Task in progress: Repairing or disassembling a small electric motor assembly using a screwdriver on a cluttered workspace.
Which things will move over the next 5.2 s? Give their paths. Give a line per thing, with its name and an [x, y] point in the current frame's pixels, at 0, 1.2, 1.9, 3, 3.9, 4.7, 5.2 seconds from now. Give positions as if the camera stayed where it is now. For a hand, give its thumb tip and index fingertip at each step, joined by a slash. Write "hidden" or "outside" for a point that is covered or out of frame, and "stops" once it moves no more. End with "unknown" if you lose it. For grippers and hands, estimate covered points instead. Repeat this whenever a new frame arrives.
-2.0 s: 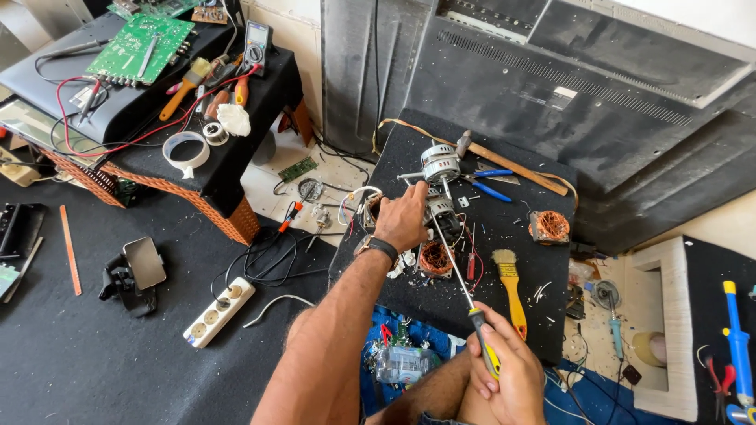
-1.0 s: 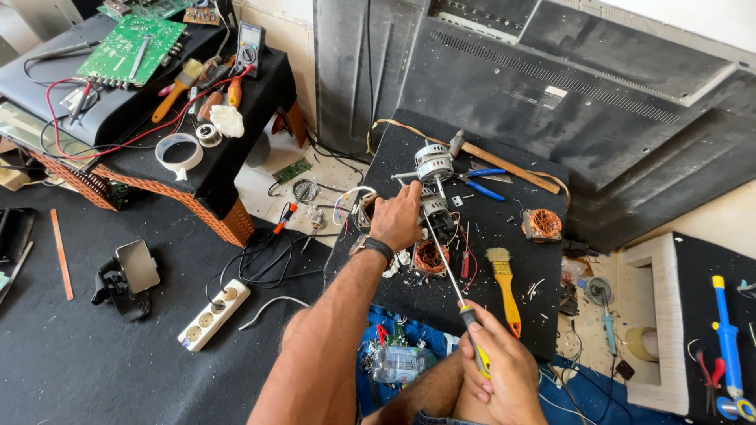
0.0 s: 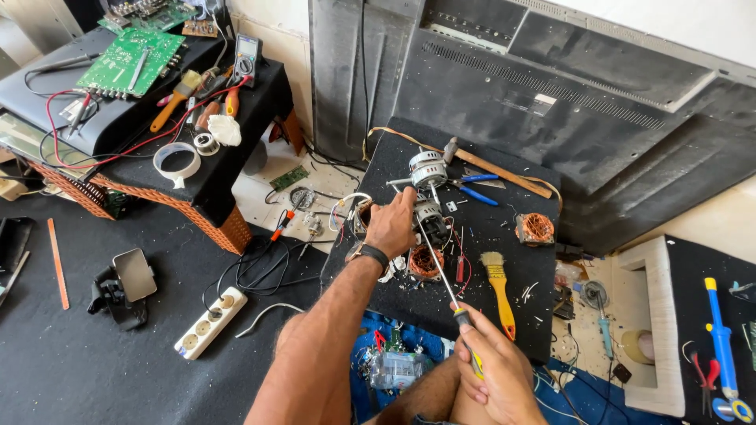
long screwdriver with yellow and black handle: [452, 299] [465, 299] [459, 302] [459, 302] [458, 302] [457, 302] [478, 289]
left hand: [402, 226]/[412, 198] [399, 230]/[411, 204] [405, 241]/[411, 187] [407, 242]/[412, 192] [409, 240]/[413, 192] stops
right hand: [465, 328]/[450, 304] [481, 324]/[465, 303] [475, 330]/[459, 310] [477, 330]/[461, 308] [474, 332]/[459, 310] [475, 326]/[456, 309] [508, 305]/[480, 296]

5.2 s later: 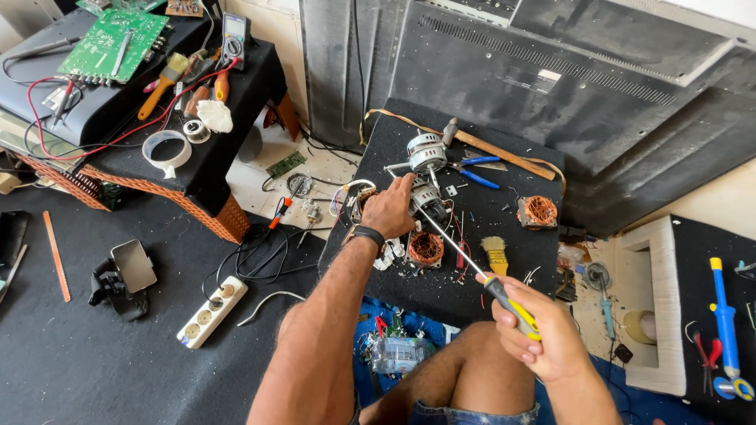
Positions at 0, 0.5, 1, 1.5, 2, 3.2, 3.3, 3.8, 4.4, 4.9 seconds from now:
long screwdriver with yellow and black handle: [481, 273] [494, 245] [495, 238] [483, 234] [482, 241] [483, 270] [471, 285] [470, 285] [462, 284] [461, 282]
right hand: [512, 289]/[483, 279] [529, 256]/[501, 248] [523, 245]/[501, 237] [510, 249]/[495, 229] [509, 258]/[488, 235] [497, 304]/[486, 260] [477, 325]/[476, 281] [488, 325]/[478, 296] [478, 315]/[468, 291] [478, 317]/[468, 292]

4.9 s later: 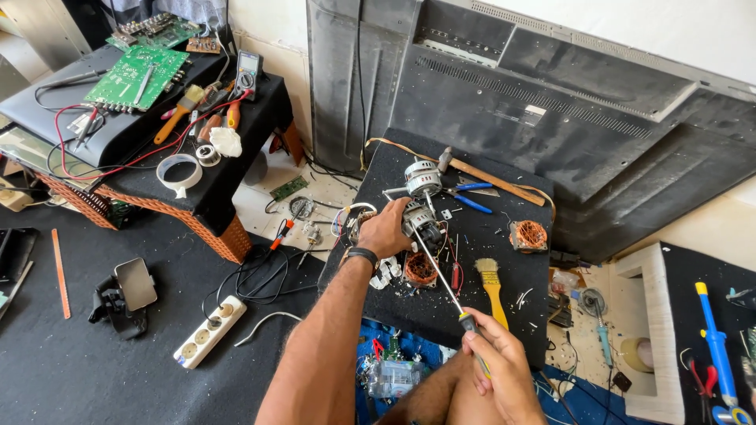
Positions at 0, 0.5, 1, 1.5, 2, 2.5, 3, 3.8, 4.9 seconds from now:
long screwdriver with yellow and black handle: [456, 302] [456, 303] [453, 303] [456, 302] [466, 292] [459, 304] [462, 299] [464, 285] [491, 299]
left hand: [404, 246]/[409, 198] [407, 246]/[408, 198] [407, 250]/[416, 195] [415, 242]/[423, 205] [408, 242]/[423, 203] [413, 248]/[424, 200] [416, 241]/[424, 205] [411, 244]/[423, 204] [405, 246]/[415, 201]
right hand: [471, 336]/[463, 312] [470, 336]/[462, 311] [470, 332]/[458, 308] [469, 336]/[467, 305] [489, 325]/[480, 294] [476, 329]/[465, 303] [474, 322]/[467, 295] [483, 316]/[473, 288] [489, 353]/[509, 327]

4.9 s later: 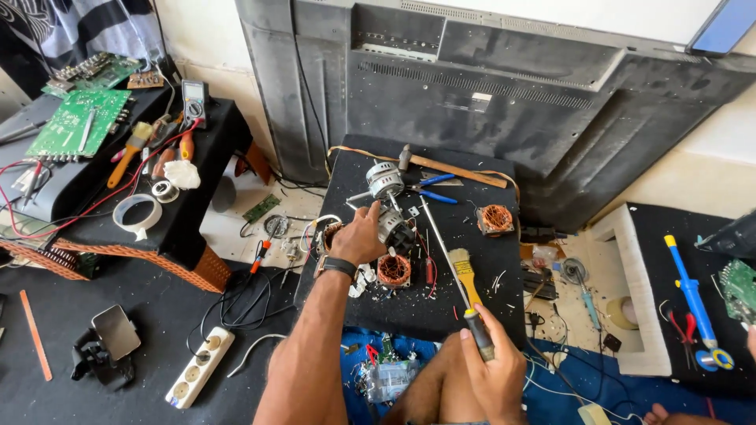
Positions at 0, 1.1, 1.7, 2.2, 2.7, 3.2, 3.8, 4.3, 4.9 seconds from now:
long screwdriver with yellow and black handle: [459, 283] [460, 279] [458, 283] [454, 292] [434, 314] [434, 311] stops
silver electric motor with black end and wires: [393, 228] [390, 200] [379, 207] [380, 218] [385, 224] stops
left hand: [374, 245]/[376, 199] [410, 218]/[385, 179] [389, 226]/[368, 187] [393, 253]/[374, 191] [392, 262]/[379, 194] [394, 263]/[380, 194] [395, 263]/[380, 195] [398, 265]/[390, 199] [401, 266]/[395, 203]
right hand: [465, 336]/[480, 307] [464, 335]/[482, 306] [464, 336]/[480, 305] [472, 350]/[475, 314] [458, 358]/[453, 327] [452, 348]/[450, 317] [452, 347]/[450, 316] [448, 348]/[446, 315] [447, 343]/[441, 312]

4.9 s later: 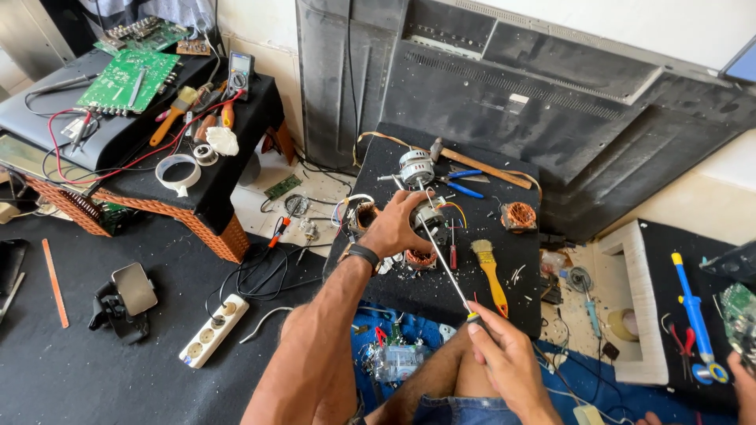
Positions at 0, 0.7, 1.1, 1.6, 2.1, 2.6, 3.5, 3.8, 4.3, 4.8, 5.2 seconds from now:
long screwdriver with yellow and black handle: [462, 295] [470, 286] [485, 268] [487, 276] [485, 279] [496, 271] [470, 253] [474, 254] [511, 277] [450, 301] [481, 335]
silver electric motor with black end and wires: [424, 215] [419, 215] [410, 209] [402, 205] [395, 197] [401, 201] stops
left hand: [432, 254]/[433, 193] [430, 249]/[427, 190] [418, 240]/[415, 185] [410, 233]/[405, 179] [403, 211]/[389, 175] [409, 213]/[401, 181] [408, 218]/[397, 185] stops
right hand: [473, 330]/[468, 301] [487, 317]/[483, 288] [491, 320]/[504, 288] [491, 328]/[502, 300] [489, 333]/[502, 305] [503, 323]/[508, 297] [472, 300]/[486, 273] [488, 296]/[491, 269] [551, 311]/[531, 300] [463, 344]/[462, 314] [508, 392]/[494, 358]

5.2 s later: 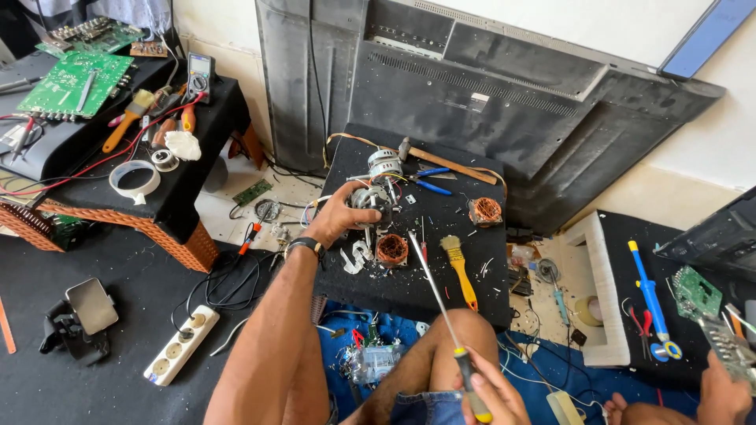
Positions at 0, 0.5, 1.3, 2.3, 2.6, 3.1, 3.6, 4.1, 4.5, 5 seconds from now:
long screwdriver with yellow and black handle: [451, 328] [454, 319] [434, 296] [428, 294] [427, 294] [426, 294] [424, 297] [433, 296] [437, 287] [440, 273]
silver electric motor with black end and wires: [370, 203] [384, 211] [380, 209] [378, 208] [378, 208] [379, 208] [381, 208] [384, 209] [374, 207] [366, 207]
left hand: [375, 218]/[369, 183] [389, 238]/[393, 195] [386, 235]/[386, 192] [386, 235]/[384, 192] [386, 236]/[384, 193] [386, 235]/[387, 193] [394, 240]/[387, 194] [390, 239]/[387, 195] [378, 241]/[376, 195] [375, 238]/[367, 194]
right hand: [478, 382]/[464, 350] [483, 369]/[466, 336] [466, 334]/[437, 314] [458, 328]/[433, 314] [457, 329]/[432, 317] [452, 332]/[432, 312] [443, 333]/[428, 309] [447, 333]/[441, 303] [459, 311]/[456, 288] [479, 304]/[469, 280]

